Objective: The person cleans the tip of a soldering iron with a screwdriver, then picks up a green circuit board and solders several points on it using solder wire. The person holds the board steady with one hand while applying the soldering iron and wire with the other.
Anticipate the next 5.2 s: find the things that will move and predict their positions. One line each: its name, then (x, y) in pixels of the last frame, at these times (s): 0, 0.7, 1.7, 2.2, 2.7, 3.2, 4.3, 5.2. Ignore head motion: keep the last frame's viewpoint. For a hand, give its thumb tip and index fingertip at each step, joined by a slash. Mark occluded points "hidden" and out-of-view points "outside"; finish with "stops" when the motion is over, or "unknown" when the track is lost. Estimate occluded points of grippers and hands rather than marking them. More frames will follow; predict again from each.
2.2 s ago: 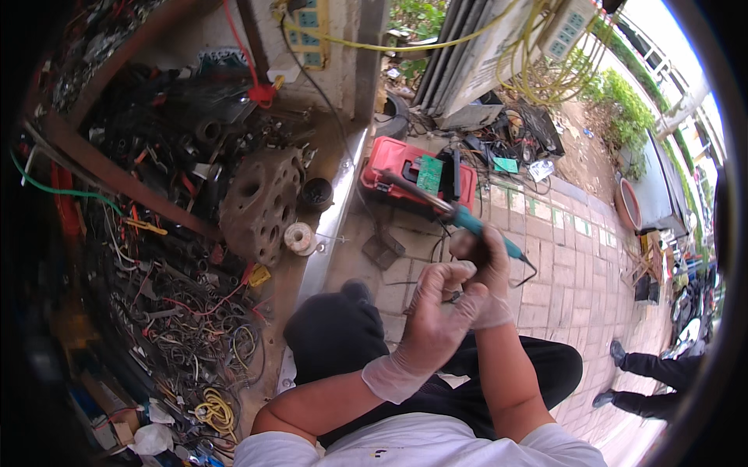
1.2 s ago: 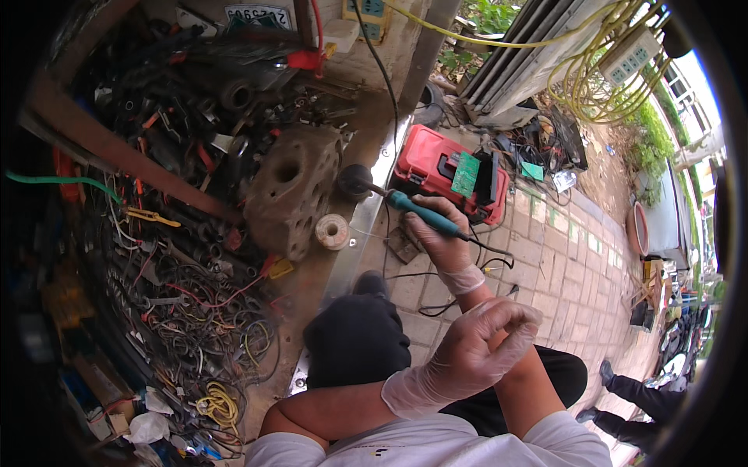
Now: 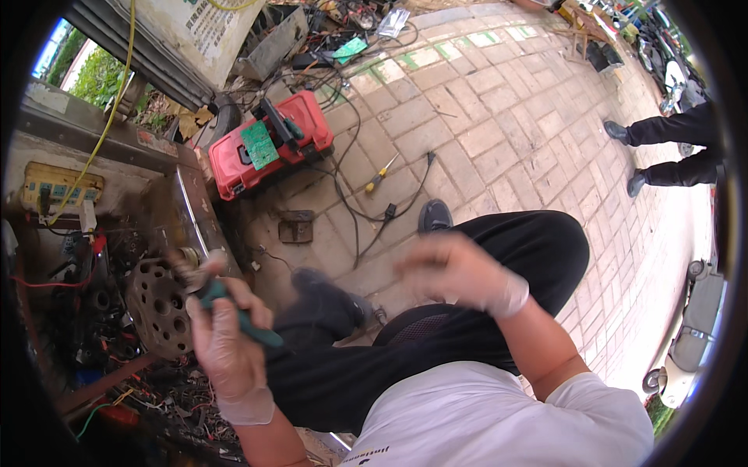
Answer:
teal-handled soldering iron: (210, 292) (291, 287) (318, 290) (314, 291) (313, 290) (311, 290) (297, 278) (300, 282)
yellow and black screwdriver: (381, 175) (386, 179) (410, 222) (400, 208) (408, 199) (401, 209) (420, 174) (418, 183)
left hand: (215, 299)/(214, 259) (287, 288)/(298, 278) (310, 298)/(329, 280) (310, 299)/(323, 277) (312, 299)/(319, 278) (313, 298)/(318, 277) (314, 284)/(288, 265) (319, 286)/(288, 271)
right hand: (417, 289)/(403, 276) (375, 181)/(393, 181) (423, 235)/(399, 207) (418, 220)/(394, 190) (419, 209)/(398, 179) (423, 216)/(394, 193) (429, 190)/(412, 157) (427, 204)/(412, 164)

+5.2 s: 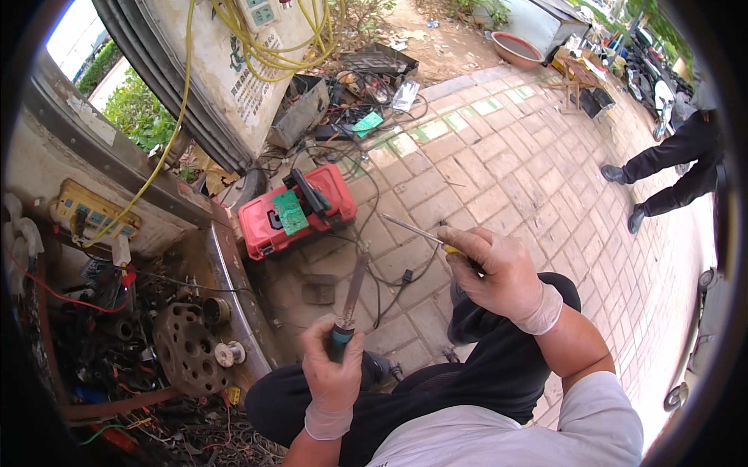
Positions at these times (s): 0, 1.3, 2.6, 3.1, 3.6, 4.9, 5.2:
teal-handled soldering iron: (342, 332) (343, 333) (361, 340) (360, 340) (359, 341) (350, 335) (348, 340)
yellow and black screwdriver: (448, 246) (439, 261) (442, 265) (440, 271) (439, 275) (438, 263) (443, 277)
left hand: (359, 336)/(332, 322) (359, 338)/(332, 324) (350, 349)/(374, 327) (352, 347)/(372, 326) (352, 349)/(373, 327) (368, 347)/(341, 323) (369, 348)/(334, 330)
right hand: (455, 263)/(443, 232) (446, 274)/(433, 250) (434, 279)/(432, 240) (425, 282)/(423, 244) (431, 293)/(431, 250) (441, 283)/(438, 246) (449, 293)/(440, 264)

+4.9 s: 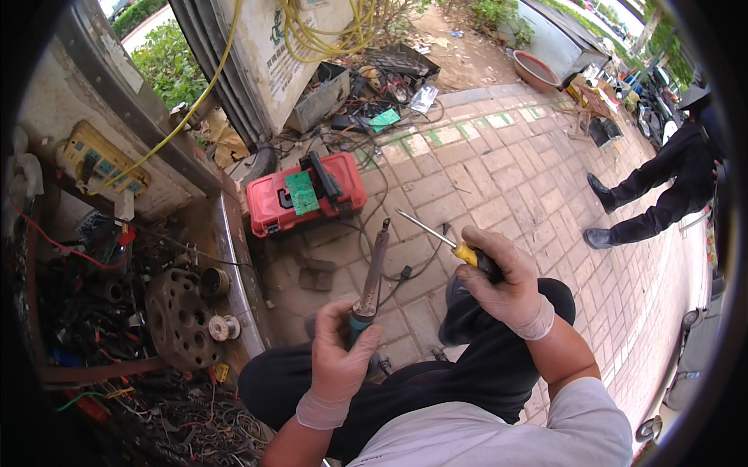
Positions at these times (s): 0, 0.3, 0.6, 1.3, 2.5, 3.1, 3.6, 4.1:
yellow and black screwdriver: (460, 250) (464, 263) (468, 263) (460, 263) (459, 263) (460, 261) (455, 265) (458, 267)
left hand: (378, 329)/(354, 302) (378, 331)/(346, 309) stops
right hand: (459, 270)/(463, 234) (466, 281)/(465, 250) (468, 280)/(469, 250) (465, 278)/(461, 250) stops

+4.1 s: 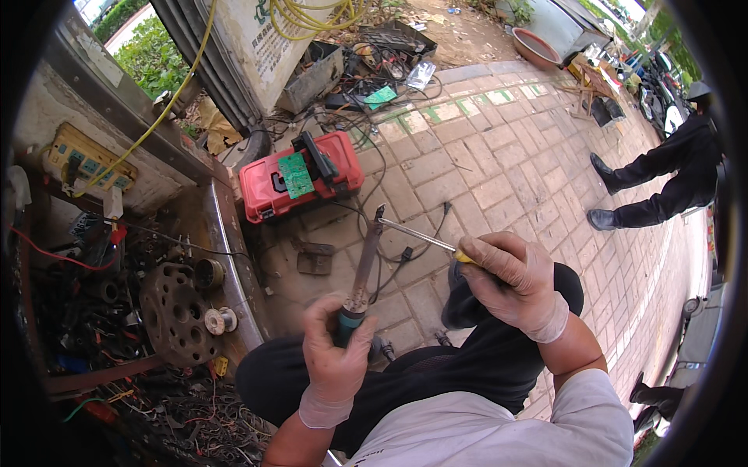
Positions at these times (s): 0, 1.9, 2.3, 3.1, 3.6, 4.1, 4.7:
teal-handled soldering iron: (352, 313) (152, 297) (296, 391) (279, 388) (272, 402) (292, 368) (327, 359)
yellow and black screwdriver: (462, 253) (456, 199) (300, 336) (266, 330) (269, 331) (276, 320) (295, 330)
left hand: (374, 321)/(341, 299) (165, 300)/(161, 278) (296, 390)/(296, 385) (279, 392)/(279, 384) (271, 405)/(273, 399) (298, 371)/(287, 363) (326, 358)/(331, 349)
right hand: (467, 268)/(462, 239) (465, 230)/(445, 182) (323, 339)/(298, 327) (282, 333)/(268, 330) (286, 331)/(270, 330) (296, 314)/(273, 317) (311, 327)/(295, 323)

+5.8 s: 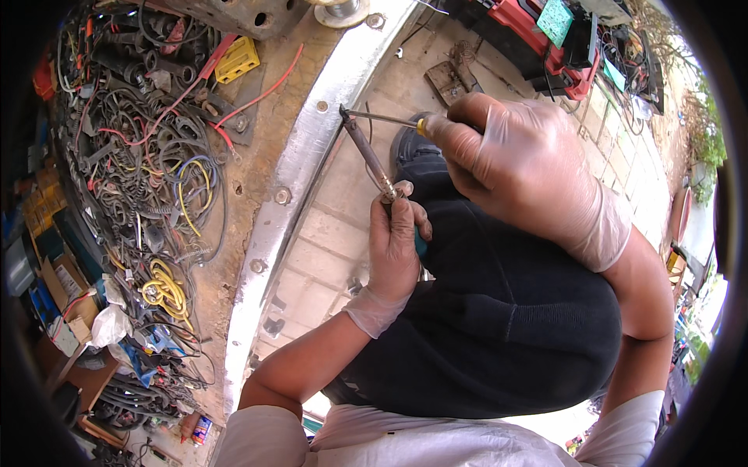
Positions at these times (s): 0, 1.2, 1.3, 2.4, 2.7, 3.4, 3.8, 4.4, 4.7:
yellow and black screwdriver: (423, 126) (423, 131) (423, 131) (428, 129) (427, 127) (429, 129) (438, 131) (423, 127) (424, 132)

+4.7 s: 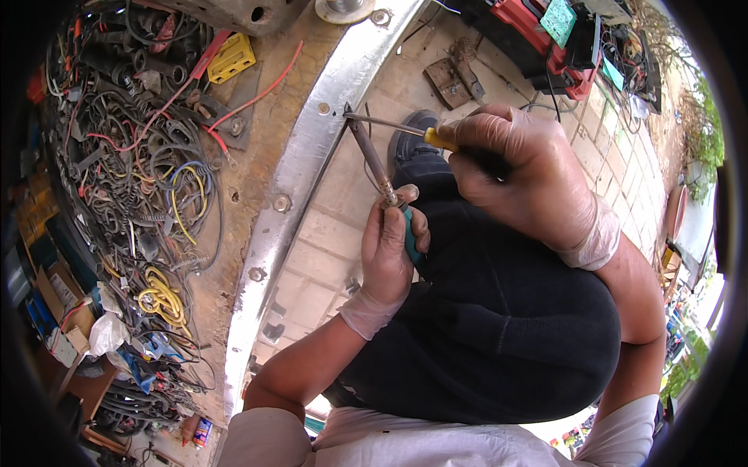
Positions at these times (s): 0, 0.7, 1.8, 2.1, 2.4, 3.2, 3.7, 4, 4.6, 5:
teal-handled soldering iron: (395, 205) (397, 205) hidden hidden (385, 207) (384, 222) (386, 223) (386, 223) (386, 222) (376, 229)
yellow and black screwdriver: (432, 137) (435, 127) hidden hidden (498, 156) (441, 129) (435, 130) (436, 132) (435, 131) (446, 105)
right hand: (464, 156)/(449, 133) (469, 155)/(453, 131) (419, 81)/(425, 64) (481, 130)/(487, 105) (517, 175)/(506, 149) (471, 159)/(454, 128) (467, 162)/(450, 130) (470, 159)/(452, 130) (472, 154)/(457, 129) (457, 126)/(451, 89)

